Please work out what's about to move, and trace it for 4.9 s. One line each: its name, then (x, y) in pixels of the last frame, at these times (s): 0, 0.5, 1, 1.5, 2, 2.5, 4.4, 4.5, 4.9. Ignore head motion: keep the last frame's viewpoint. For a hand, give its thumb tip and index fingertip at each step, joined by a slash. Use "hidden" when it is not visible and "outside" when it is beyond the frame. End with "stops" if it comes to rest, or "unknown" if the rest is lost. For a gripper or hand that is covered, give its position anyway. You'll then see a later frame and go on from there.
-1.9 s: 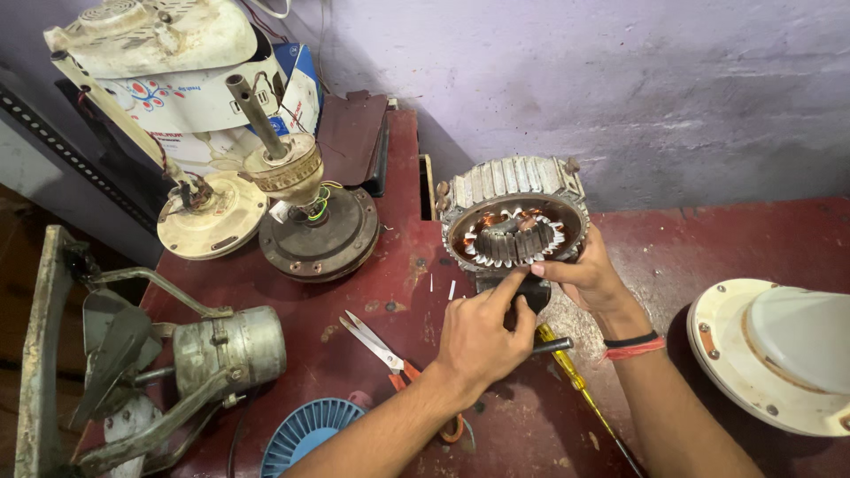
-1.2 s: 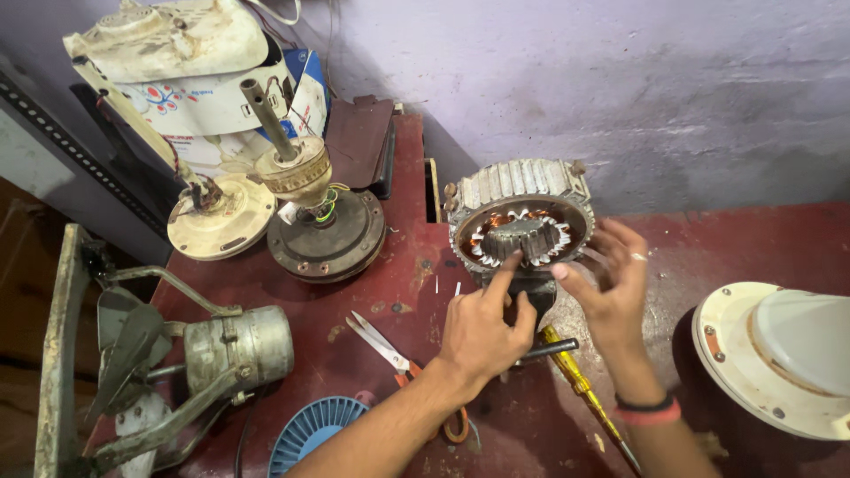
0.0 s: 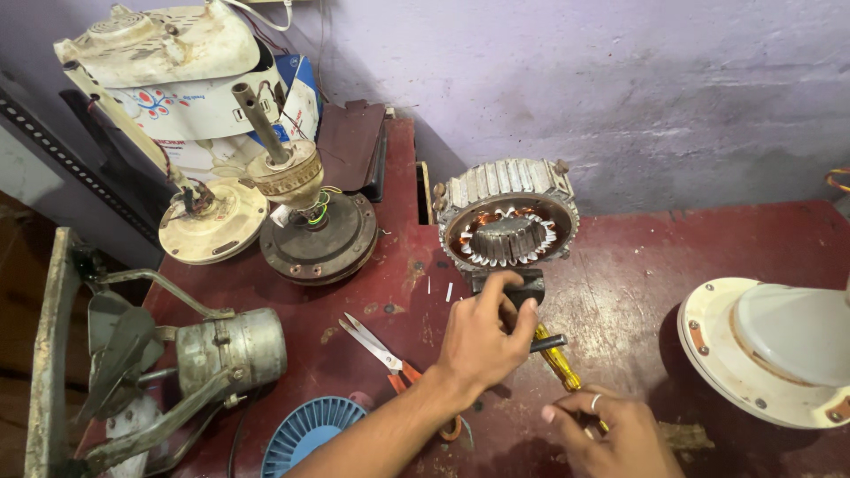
thin copper winding wire: (546, 402) (544, 313) (540, 309) (540, 309) (542, 315) (556, 385) hidden hidden (452, 354)
left hand: (534, 304)/(521, 278) (542, 315)/(544, 308) (540, 315)/(544, 311) (538, 315)/(542, 313) (534, 319)/(545, 312) (541, 383)/(557, 395) unknown
right hand: (550, 419)/(556, 421) (592, 282)/(618, 226) (529, 270)/(523, 222) (523, 272)/(523, 217) (521, 273)/(522, 219) (523, 272)/(520, 219) (536, 260)/(526, 225) (536, 260)/(526, 224) (543, 257)/(527, 222)

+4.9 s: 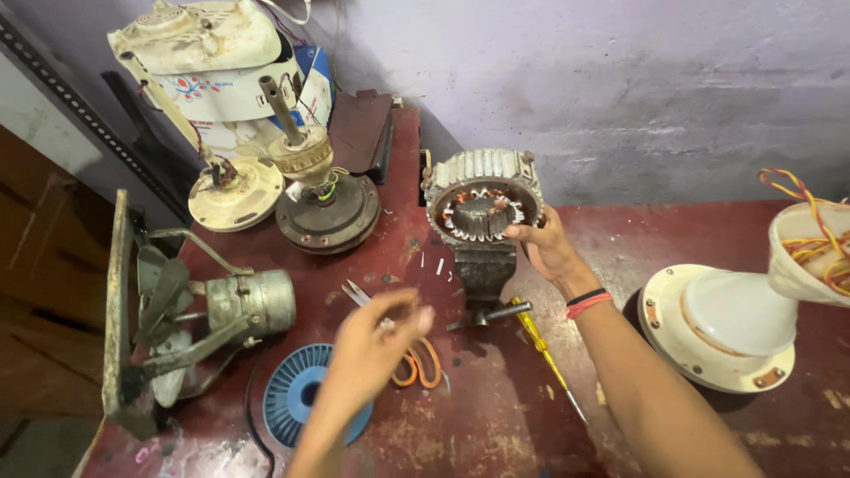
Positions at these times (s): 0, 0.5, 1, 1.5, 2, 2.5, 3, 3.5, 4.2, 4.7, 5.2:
thin copper winding wire: (425, 303) (518, 253) (463, 432) (524, 247) (512, 271) (533, 329) (519, 259) (540, 283) (542, 284) (539, 255) (518, 272)
left hand: (425, 330)/(418, 307) (517, 253)/(524, 261) (455, 436)/(462, 411) (522, 246)/(533, 253) (506, 279)/(510, 287) (532, 339)/(543, 348) (521, 261)/(519, 285) (537, 289)/(537, 301) (538, 300)/(525, 295) (474, 253)/(476, 244) (476, 255)/(479, 244)
right hand: (511, 230)/(503, 201) (523, 218)/(505, 200) (525, 223)/(506, 203) (531, 215)/(508, 205) (528, 219)/(508, 201) (529, 220)/(508, 203) (529, 217)/(508, 203) (527, 218)/(507, 201) (522, 220)/(500, 200) (551, 261)/(549, 250) (518, 279)/(522, 268)

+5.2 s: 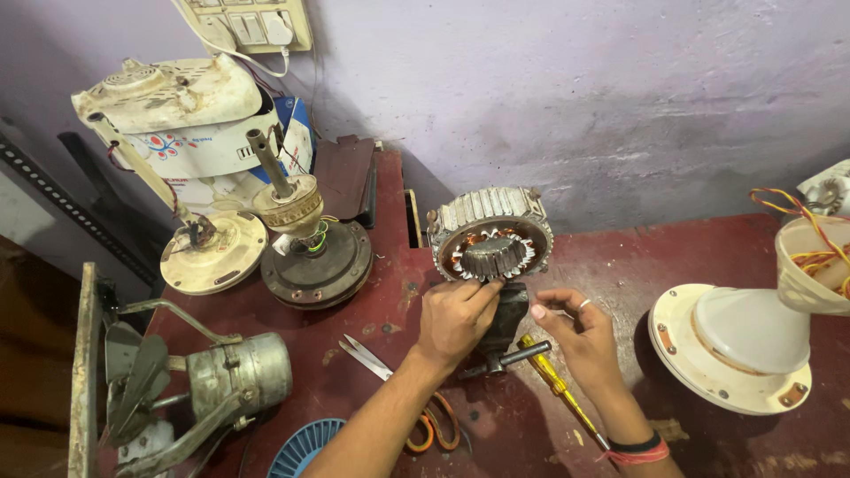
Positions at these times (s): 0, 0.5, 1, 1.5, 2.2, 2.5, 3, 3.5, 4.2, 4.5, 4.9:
thin copper winding wire: (535, 304) (552, 381) (548, 322) (540, 345) (545, 291) (516, 297) (522, 304) (540, 320) (555, 321) (550, 294) (555, 270)
left hand: (496, 293)/(499, 282) (500, 297)/(505, 283) (512, 306)/(525, 282) (511, 310)/(531, 275) (511, 306)/(525, 275) (518, 309)/(512, 299) (527, 315)/(516, 303) (564, 338)/(531, 316) (563, 327)/(549, 315) (551, 293)/(549, 303) (555, 270)/(561, 278)
right hand: (538, 312)/(538, 299) (553, 382)/(567, 378) (549, 332)/(565, 315) (543, 350)/(548, 346) (559, 310)/(584, 290) (527, 267)/(534, 201) (515, 273)/(510, 229) (512, 271)/(506, 228) (517, 271)/(509, 231) (534, 263)/(509, 236) (553, 241)/(514, 244)

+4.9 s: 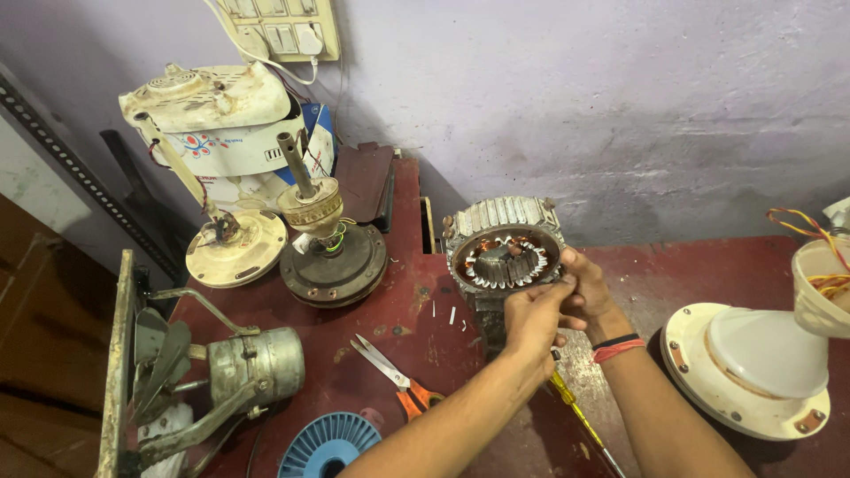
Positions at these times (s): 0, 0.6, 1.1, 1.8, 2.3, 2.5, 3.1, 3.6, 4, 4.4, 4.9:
thin copper winding wire: (567, 281) (543, 284) (539, 279) (552, 292) (559, 333) (561, 347) (550, 464) (536, 285) (539, 317) (551, 348) (570, 370)
left hand: (567, 281)/(573, 290) (543, 277)/(555, 291) (538, 279)/(544, 298) (552, 295)/(557, 309) (560, 335)/(566, 344) (562, 346)/(561, 358) outside (535, 296)/(534, 284) (516, 314)/(539, 275) (517, 319)/(545, 280) (520, 319)/(544, 287)
right hand: (566, 253)/(528, 255) (562, 255)/(528, 254) (560, 257)/(527, 240) (558, 255)/(533, 248) (531, 278)/(526, 243) (524, 284)/(524, 245) (529, 290)/(525, 247) (530, 289)/(530, 248) (541, 324)/(549, 312) (552, 352)/(555, 348) (574, 379)/(578, 364)

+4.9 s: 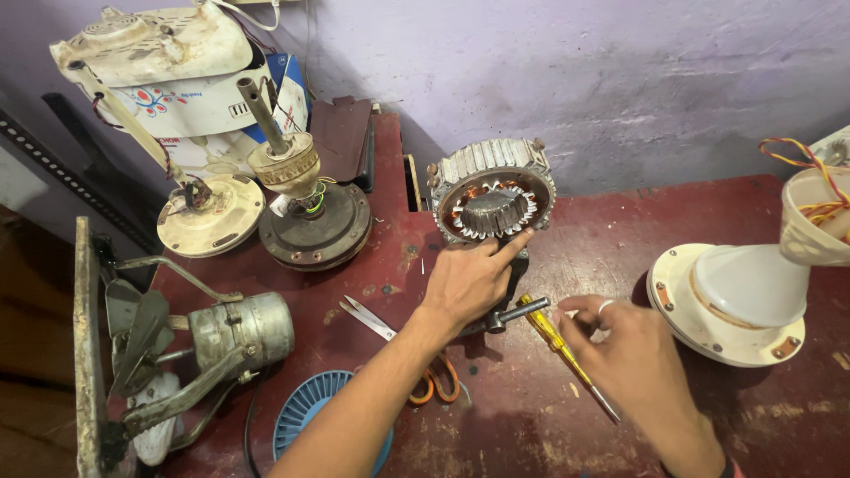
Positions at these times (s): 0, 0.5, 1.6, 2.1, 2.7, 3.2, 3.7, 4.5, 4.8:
thin copper winding wire: (556, 309) (531, 230) (517, 238) (520, 232) (511, 227) (506, 225) (509, 242) (509, 236) (512, 235)
left hand: (506, 264)/(529, 230) (510, 260)/(512, 238) (500, 239)/(492, 240) (431, 223)/(430, 228) (420, 162)/(465, 179) (440, 166)/(475, 168) stops
right hand: (561, 317)/(564, 303) (538, 234)/(540, 224) (532, 243)/(534, 232) (523, 233)/(529, 229) (511, 228)/(516, 229) (507, 229)/(512, 224) (515, 246)/(520, 240) (509, 238)/(509, 243) (515, 239)/(512, 245)

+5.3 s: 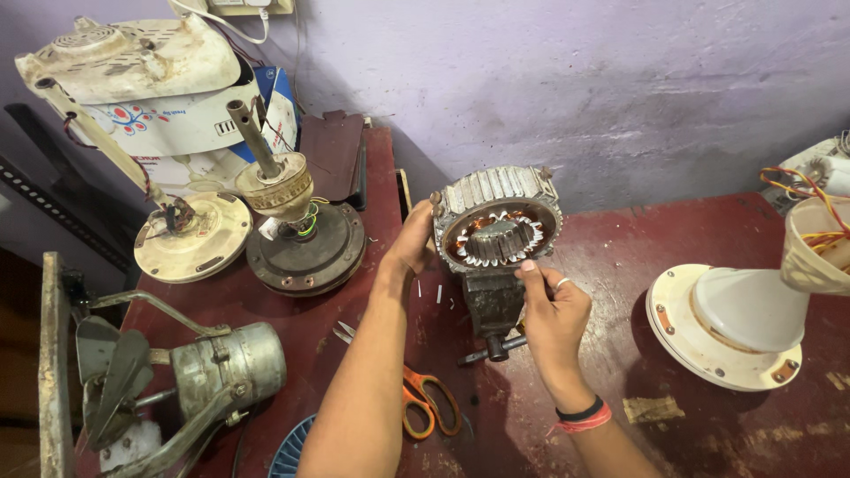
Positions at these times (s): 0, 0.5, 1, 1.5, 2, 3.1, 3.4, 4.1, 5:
thin copper winding wire: (526, 263) (525, 263) (532, 270) (540, 285) (549, 296) (515, 258) (513, 266) (530, 273) (588, 354)
left hand: (443, 192)/(467, 202) (437, 190)/(471, 195) (434, 189)/(469, 194) (436, 190)/(472, 196) (436, 188)/(473, 194) (439, 189)/(478, 195) (413, 164)/(447, 178) (518, 280)/(514, 267) (521, 304)/(539, 254)
right hand: (528, 265)/(518, 274) (528, 265)/(519, 269) (536, 274)/(527, 276) (545, 286)/(537, 290) (554, 298)/(547, 301) (519, 261)/(523, 207) (514, 269)/(522, 209) (538, 275)/(554, 250) (590, 360)/(590, 352)

